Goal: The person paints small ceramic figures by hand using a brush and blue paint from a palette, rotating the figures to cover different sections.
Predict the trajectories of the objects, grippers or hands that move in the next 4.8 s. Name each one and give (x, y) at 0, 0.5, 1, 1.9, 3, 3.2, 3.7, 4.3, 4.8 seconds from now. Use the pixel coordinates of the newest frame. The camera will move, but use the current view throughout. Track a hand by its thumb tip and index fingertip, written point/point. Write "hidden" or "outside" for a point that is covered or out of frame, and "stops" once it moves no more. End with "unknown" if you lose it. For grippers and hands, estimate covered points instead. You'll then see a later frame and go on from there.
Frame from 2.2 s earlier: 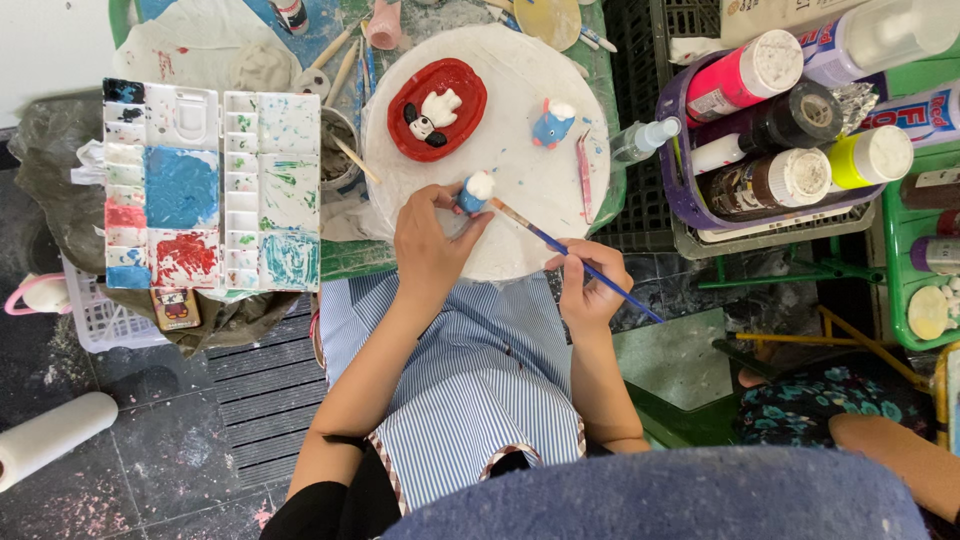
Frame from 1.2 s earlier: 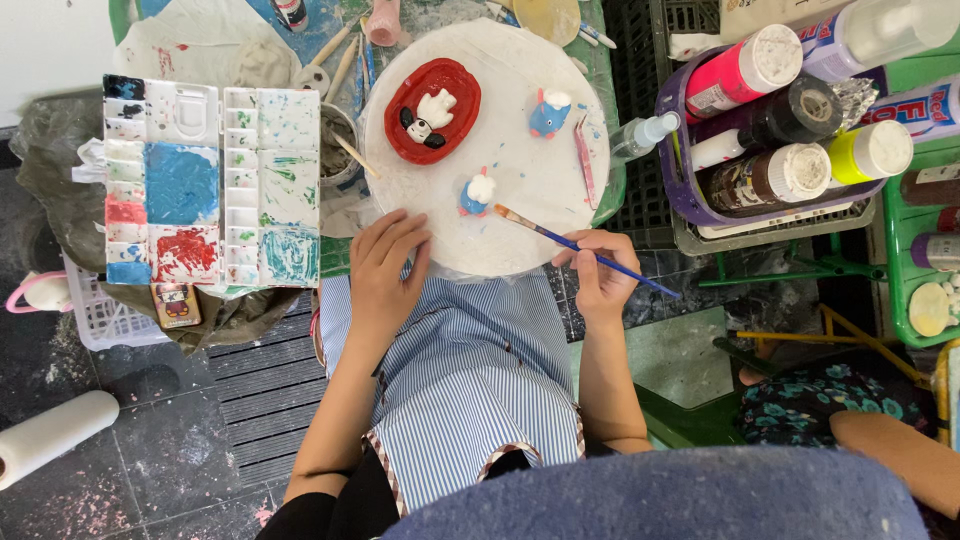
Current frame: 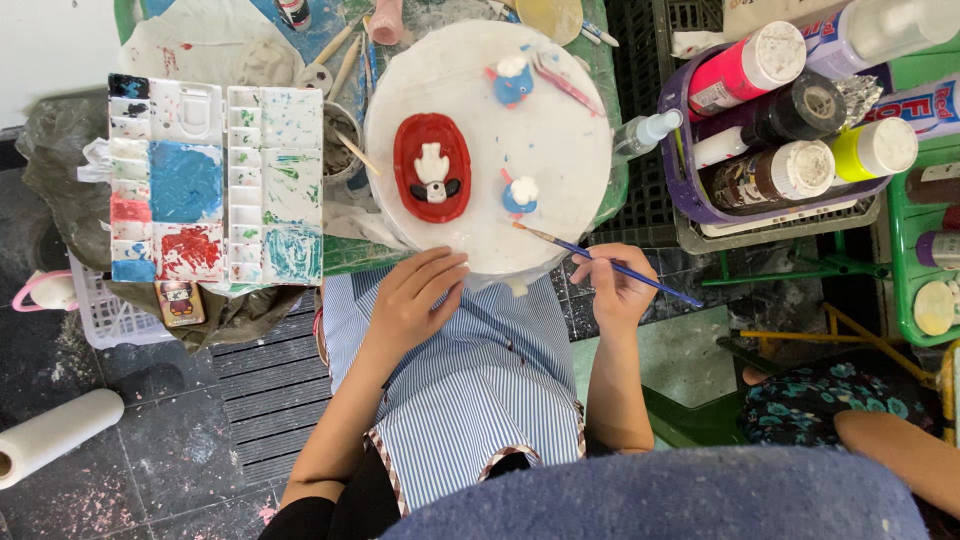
blue-handled paintbrush: (606, 264) (616, 255) (633, 249) (651, 245) (623, 258) (644, 256) (595, 277) (623, 266) (636, 250)
blue and white ceramic figurine: (519, 195) (519, 195) (519, 195) (519, 195) (519, 195) (519, 195) (542, 182) stops
left hand: (459, 284)/(459, 269) (459, 279)/(462, 265) (424, 259)/(420, 242) (417, 253)/(413, 239) (423, 252)/(420, 243) (474, 237)/(465, 203) (526, 200)/(544, 115) (540, 203)/(545, 111) (534, 204)/(544, 125)
right hand: (600, 256)/(597, 251) (594, 243)/(608, 237) (611, 236)/(623, 232) (630, 232)/(642, 229) (603, 234)/(610, 238) (632, 237)/(630, 235) (567, 249)/(578, 250) (606, 240)/(604, 242) (627, 233)/(619, 229)

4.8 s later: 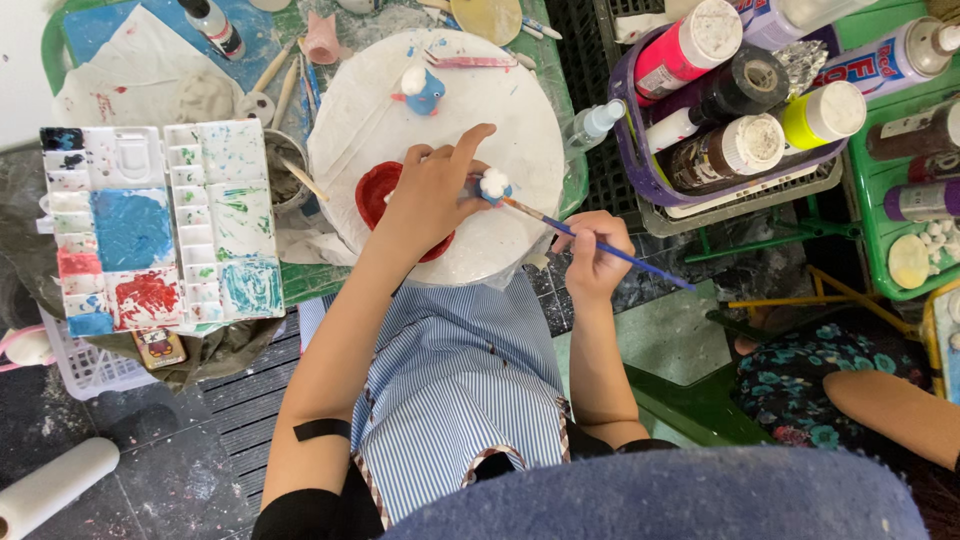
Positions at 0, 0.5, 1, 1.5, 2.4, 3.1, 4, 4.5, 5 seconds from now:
blue-handled paintbrush: (597, 245) (597, 227) (605, 220) (594, 218) (580, 248) (586, 231) (597, 213) (589, 202) (588, 200)
left hand: (492, 209)/(489, 131) (487, 206)/(489, 141) (481, 211)/(486, 152) (470, 208)/(485, 154) (481, 215)/(483, 144) (488, 210)/(476, 124) (482, 213)/(476, 128) (489, 215)/(482, 135) (483, 209)/(476, 132)
right hand: (585, 228)/(579, 225) (589, 210)/(577, 214) (609, 203)/(593, 208) (593, 202)/(578, 207) (571, 242)/(572, 233) (575, 225)/(576, 218) (589, 202)/(584, 202) (596, 188)/(580, 195) (594, 188)/(577, 195)

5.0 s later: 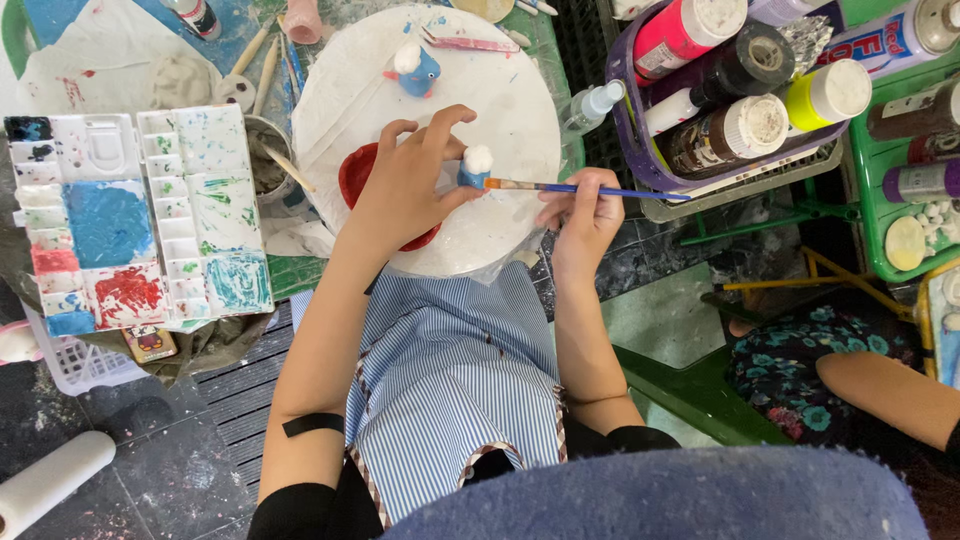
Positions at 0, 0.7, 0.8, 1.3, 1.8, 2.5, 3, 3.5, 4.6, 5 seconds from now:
blue-handled paintbrush: (586, 189) (579, 188) (580, 191) (596, 176) (598, 194) (588, 203) (564, 228) (582, 231) (252, 259) (548, 246)
blue and white ceramic figurine: (474, 168) (471, 150) (470, 150) (472, 150) (471, 152) (472, 157) (471, 158) (458, 153) stops
left hand: (478, 200)/(470, 118) (476, 175)/(465, 98) (473, 176)/(466, 95) (471, 179)/(463, 96) (470, 181)/(461, 95) (475, 183)/(456, 106) (460, 182)/(458, 107) (428, 212)/(409, 151) (160, 310)/(131, 301) (343, 280)/(331, 265)
right hand: (593, 176)/(575, 183) (583, 176)/(567, 182) (575, 177)/(561, 183) (596, 163)/(580, 167) (595, 179)/(580, 183) (579, 192)/(578, 187) (540, 217)/(547, 212) (557, 222)/(565, 216) (257, 268)/(242, 255) (540, 240)/(551, 234)

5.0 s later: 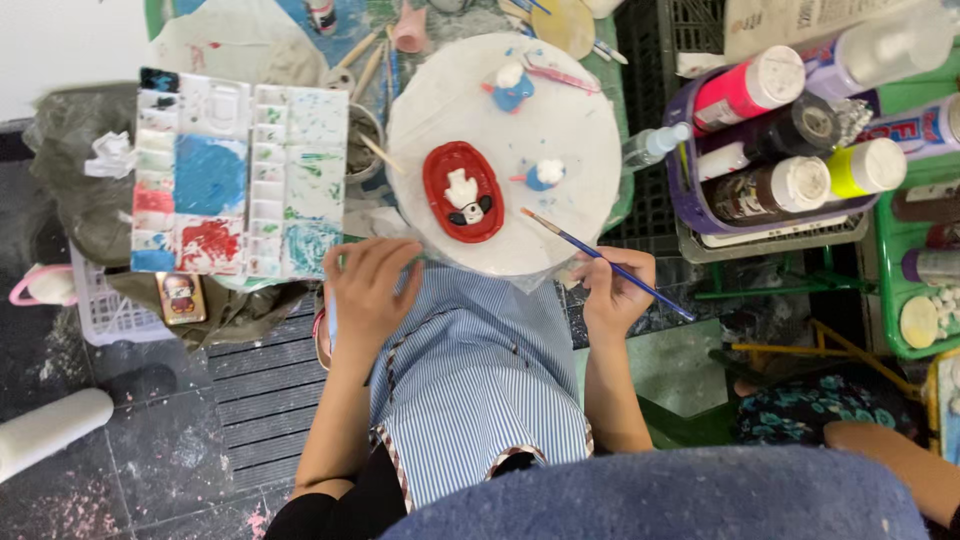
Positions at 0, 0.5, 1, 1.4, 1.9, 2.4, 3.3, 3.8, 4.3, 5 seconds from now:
blue-handled paintbrush: (606, 264) (610, 262) (613, 252) (619, 236) (627, 233) (637, 231) (653, 236) (654, 236) (625, 272) (629, 255)
blue and white ceramic figurine: (543, 175) (543, 175) (543, 175) (543, 175) (543, 175) (543, 175) (574, 146) (569, 158) (570, 158) (575, 164)
left hand: (416, 263)/(412, 247) (453, 269)/(451, 254) (466, 284)/(464, 271) (459, 275)/(455, 262) (463, 275)/(461, 260) (543, 186)/(522, 128) (556, 163)/(541, 108) (548, 179)/(541, 146) (548, 184)/(534, 157) (550, 191)/(537, 174)
right hand: (600, 257)/(609, 254) (602, 253)/(618, 253) (604, 241)/(620, 244) (613, 225)/(625, 227) (627, 226)/(636, 227) (643, 225)/(647, 228) (664, 233)/(663, 233) (666, 239)/(664, 235) (627, 273)/(641, 266) (628, 248)/(638, 248)

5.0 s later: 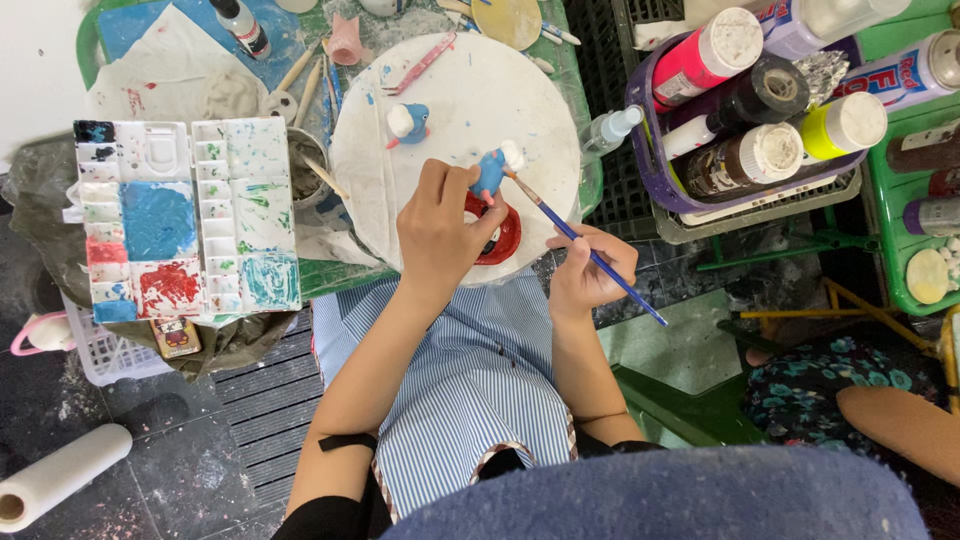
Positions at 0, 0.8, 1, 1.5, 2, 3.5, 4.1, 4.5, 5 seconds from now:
blue-handled paintbrush: (585, 247) (581, 251) (567, 251) (581, 244) (598, 236) (606, 243) (642, 238) (632, 203) (619, 202)
blue and white ceramic figurine: (497, 168) (486, 168) (483, 168) (483, 172) (486, 181) (488, 179) (485, 188) (487, 199) (484, 202)
left hand: (492, 194)/(472, 179) (486, 192)/(460, 176) (485, 192)/(459, 178) (485, 197)/(455, 184) (480, 200)/(467, 194) (483, 202)/(461, 184) (460, 207)/(467, 192) (464, 213)/(472, 208) (466, 219)/(473, 208)
right hand: (581, 241)/(595, 238) (579, 249)/(594, 241) (558, 253)/(575, 246) (580, 245)/(595, 237) (602, 235)/(611, 231) (612, 240)/(620, 237) (617, 230)/(633, 223) (589, 194)/(602, 194) (574, 192)/(582, 198)

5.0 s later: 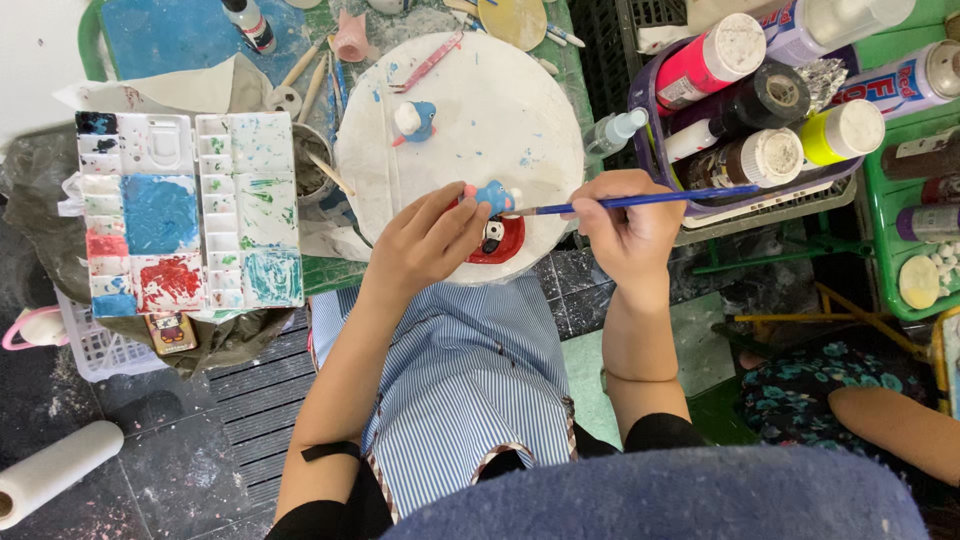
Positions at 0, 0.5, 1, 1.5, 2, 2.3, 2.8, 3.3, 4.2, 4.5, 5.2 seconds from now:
blue-handled paintbrush: (630, 201) (635, 216) (603, 125) (584, 86) (598, 121) (617, 129) (532, 258) (519, 263) (523, 231) (626, 217) (828, 317)
blue and white ceramic figurine: (494, 199) (492, 202) (467, 201) (463, 211) (466, 214) (461, 214) (432, 182) (423, 183) (372, 177) (415, 162) (733, 201)
left hand: (475, 216)/(482, 205) (477, 224)/(480, 202) (443, 219)/(455, 212) (440, 229)/(449, 220) (442, 230)/(450, 219) (441, 232)/(439, 216) (430, 212)/(400, 196) (425, 209)/(396, 197) (375, 198)/(360, 196) (426, 190)/(395, 182) (711, 206)/(712, 212)
right hand: (584, 190)/(592, 197) (577, 198)/(589, 203) (574, 118)/(572, 133) (554, 90)/(553, 103) (557, 126)/(553, 138) (580, 120)/(578, 131) (526, 243)/(536, 237) (502, 237)/(501, 244) (500, 215)/(511, 205) (610, 197)/(611, 200) (824, 293)/(829, 276)

